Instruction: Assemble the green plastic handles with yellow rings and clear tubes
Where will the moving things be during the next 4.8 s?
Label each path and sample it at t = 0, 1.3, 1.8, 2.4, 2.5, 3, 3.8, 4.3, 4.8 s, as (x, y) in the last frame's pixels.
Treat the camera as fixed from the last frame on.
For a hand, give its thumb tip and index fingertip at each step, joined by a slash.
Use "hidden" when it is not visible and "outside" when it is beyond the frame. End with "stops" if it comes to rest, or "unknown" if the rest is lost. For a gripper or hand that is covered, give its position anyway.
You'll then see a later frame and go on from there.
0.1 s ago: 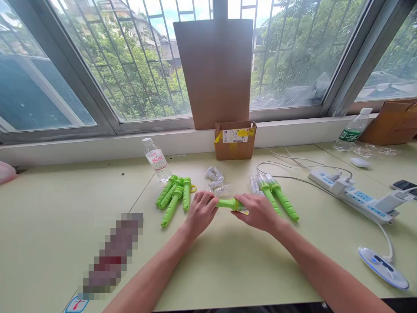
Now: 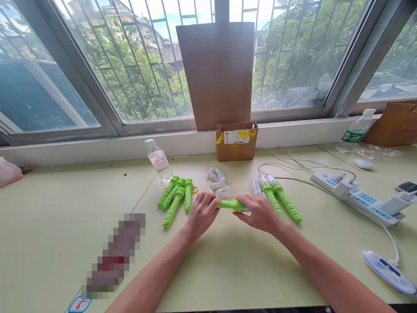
left hand: (218, 204)/(220, 202) (224, 207)/(217, 201) (222, 207)/(219, 204) (223, 207)/(224, 201) (223, 207)/(222, 204) (224, 210)/(227, 201) (224, 209)/(225, 207) (224, 208)/(224, 201) (226, 213)/(224, 210)

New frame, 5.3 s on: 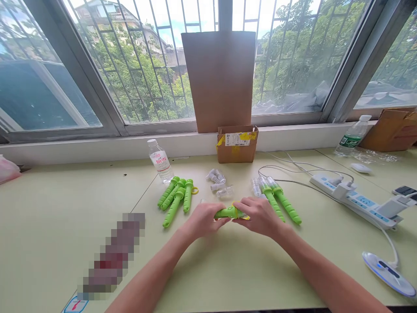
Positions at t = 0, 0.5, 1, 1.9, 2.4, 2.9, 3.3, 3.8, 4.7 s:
left hand: (227, 218)/(222, 217) (228, 215)/(224, 214) (216, 215)/(213, 220) (212, 211)/(213, 214) (219, 219)/(217, 223) (218, 207)/(219, 213) (214, 216)/(212, 222) (214, 212)/(216, 215) (216, 211)/(218, 211)
right hand: (234, 219)/(236, 210) (233, 219)/(240, 216) (230, 223)/(234, 213) (230, 220)/(239, 216) (236, 215)/(231, 211) (230, 224)/(240, 229) (237, 212)/(235, 214) (238, 218)/(239, 216) (243, 215)/(239, 213)

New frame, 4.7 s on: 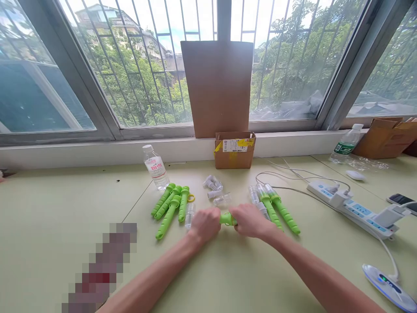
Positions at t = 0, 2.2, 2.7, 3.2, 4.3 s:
green handle with clear tube tip: (226, 219) (226, 221) (221, 214) (219, 211) (259, 206)
clear plastic tube: (253, 194) (253, 194) (253, 194) (250, 198) (239, 197)
clear plastic tube: (263, 210) (263, 210) (258, 212) (253, 215) (236, 212)
left hand: (212, 220)/(214, 219) (217, 218)/(216, 219) (216, 216)/(214, 216) (213, 215)/(211, 213) (241, 241)/(244, 222)

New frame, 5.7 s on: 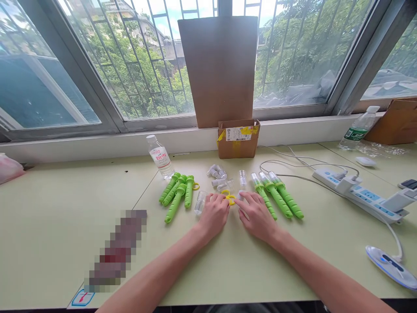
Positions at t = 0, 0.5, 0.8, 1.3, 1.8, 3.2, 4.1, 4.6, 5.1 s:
green plastic handle: (189, 191) (189, 191) (190, 187) (189, 184) (222, 190) (226, 202) stops
left hand: (227, 204)/(228, 209) (228, 201)/(228, 198) (195, 186)/(192, 188) (191, 187)/(189, 185) (221, 196)/(211, 188) (226, 212)/(212, 204) (227, 210)/(218, 203) stops
right hand: (241, 209)/(233, 201) (241, 206)/(239, 209) (243, 205)/(244, 214) (243, 204)/(240, 207) (246, 201)/(241, 197) (247, 200)/(243, 199) (248, 202)/(245, 203) (247, 204)/(247, 202) (245, 204)/(247, 202)

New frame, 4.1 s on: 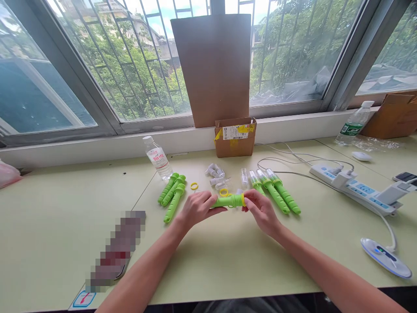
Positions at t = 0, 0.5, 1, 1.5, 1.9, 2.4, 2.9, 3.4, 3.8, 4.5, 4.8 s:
green plastic handle: (225, 201) (225, 203) (224, 202) (223, 199) (224, 204) (223, 208) (224, 209) (227, 210) (227, 208) stops
yellow ring: (243, 200) (242, 201) (241, 200) (236, 200) (236, 204) (234, 209) (234, 210) (238, 209) (238, 203) stops
left hand: (225, 209)/(216, 201) (224, 209)/(215, 203) (224, 208)/(215, 203) (221, 203)/(221, 199) (219, 204)/(217, 204) (214, 205)/(216, 208) (214, 207)/(215, 211) (224, 214)/(219, 217) (229, 211)/(222, 216) (228, 208)/(224, 214) (228, 209)/(225, 214)
right hand: (245, 200)/(242, 201) (244, 202)/(244, 200) (243, 202)/(244, 200) (239, 208)/(238, 200) (235, 212)/(237, 202) (233, 218)/(235, 208) (232, 220)/(236, 209) (234, 220)/(241, 210) (234, 214)/(241, 209) (236, 207)/(242, 207) (238, 208)/(240, 208)

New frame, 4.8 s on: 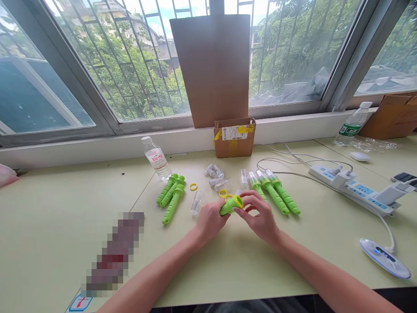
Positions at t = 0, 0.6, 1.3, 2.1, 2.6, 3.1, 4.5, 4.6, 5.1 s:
left hand: (227, 210)/(224, 215) (227, 210)/(224, 215) (232, 213)/(233, 213) (236, 211)/(231, 216) unknown
right hand: (237, 209)/(240, 209) (244, 205)/(241, 209) (238, 211)/(238, 201) (238, 205)/(245, 205) (238, 203)/(245, 202) (238, 203)/(247, 205) (240, 203)/(238, 199) (240, 202)/(237, 198) (239, 204)/(234, 197)

